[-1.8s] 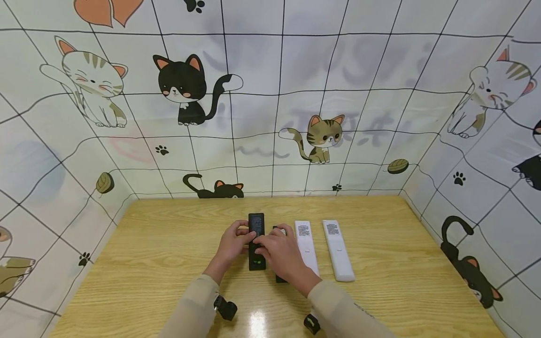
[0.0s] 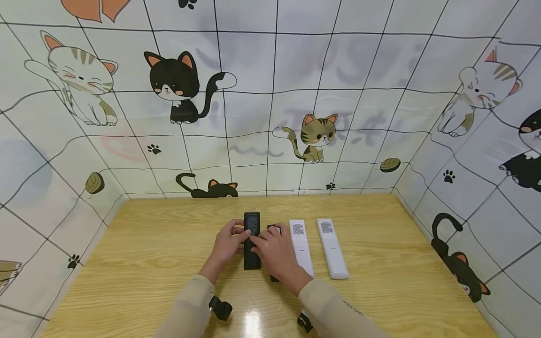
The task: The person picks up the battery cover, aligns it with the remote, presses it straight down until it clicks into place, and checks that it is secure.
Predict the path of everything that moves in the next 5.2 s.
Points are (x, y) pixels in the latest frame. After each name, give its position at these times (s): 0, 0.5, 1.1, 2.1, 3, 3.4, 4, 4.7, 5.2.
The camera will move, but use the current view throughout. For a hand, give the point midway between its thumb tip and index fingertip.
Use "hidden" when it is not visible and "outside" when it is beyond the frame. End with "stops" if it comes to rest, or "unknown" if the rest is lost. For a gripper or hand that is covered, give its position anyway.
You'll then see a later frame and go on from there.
black remote control: (252, 240) (255, 243) (255, 243) (256, 244) (255, 245) (256, 245) (255, 245) (254, 250) (255, 256)
black battery cover: (252, 254) (255, 257) (255, 258) (256, 258) (255, 259) (256, 259) (255, 259) (255, 265) (256, 270)
left hand: (252, 227) (253, 229) (253, 230) (255, 231) (254, 231) (255, 231) (253, 231) (253, 237) (254, 243)
right hand: (255, 243) (264, 242) (263, 242) (263, 243) (262, 244) (263, 244) (262, 243) (270, 240) (278, 241)

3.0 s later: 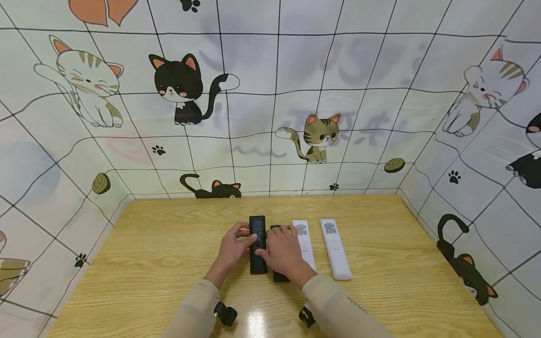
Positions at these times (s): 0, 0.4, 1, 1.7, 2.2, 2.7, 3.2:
black remote control: (258, 245) (259, 245) (258, 245) (257, 251) (258, 257) stops
black battery cover: (258, 259) (259, 259) (258, 260) (258, 265) (259, 270) stops
left hand: (257, 232) (258, 232) (256, 231) (256, 237) (257, 244) stops
right hand: (265, 244) (266, 245) (265, 243) (273, 240) (281, 241) stops

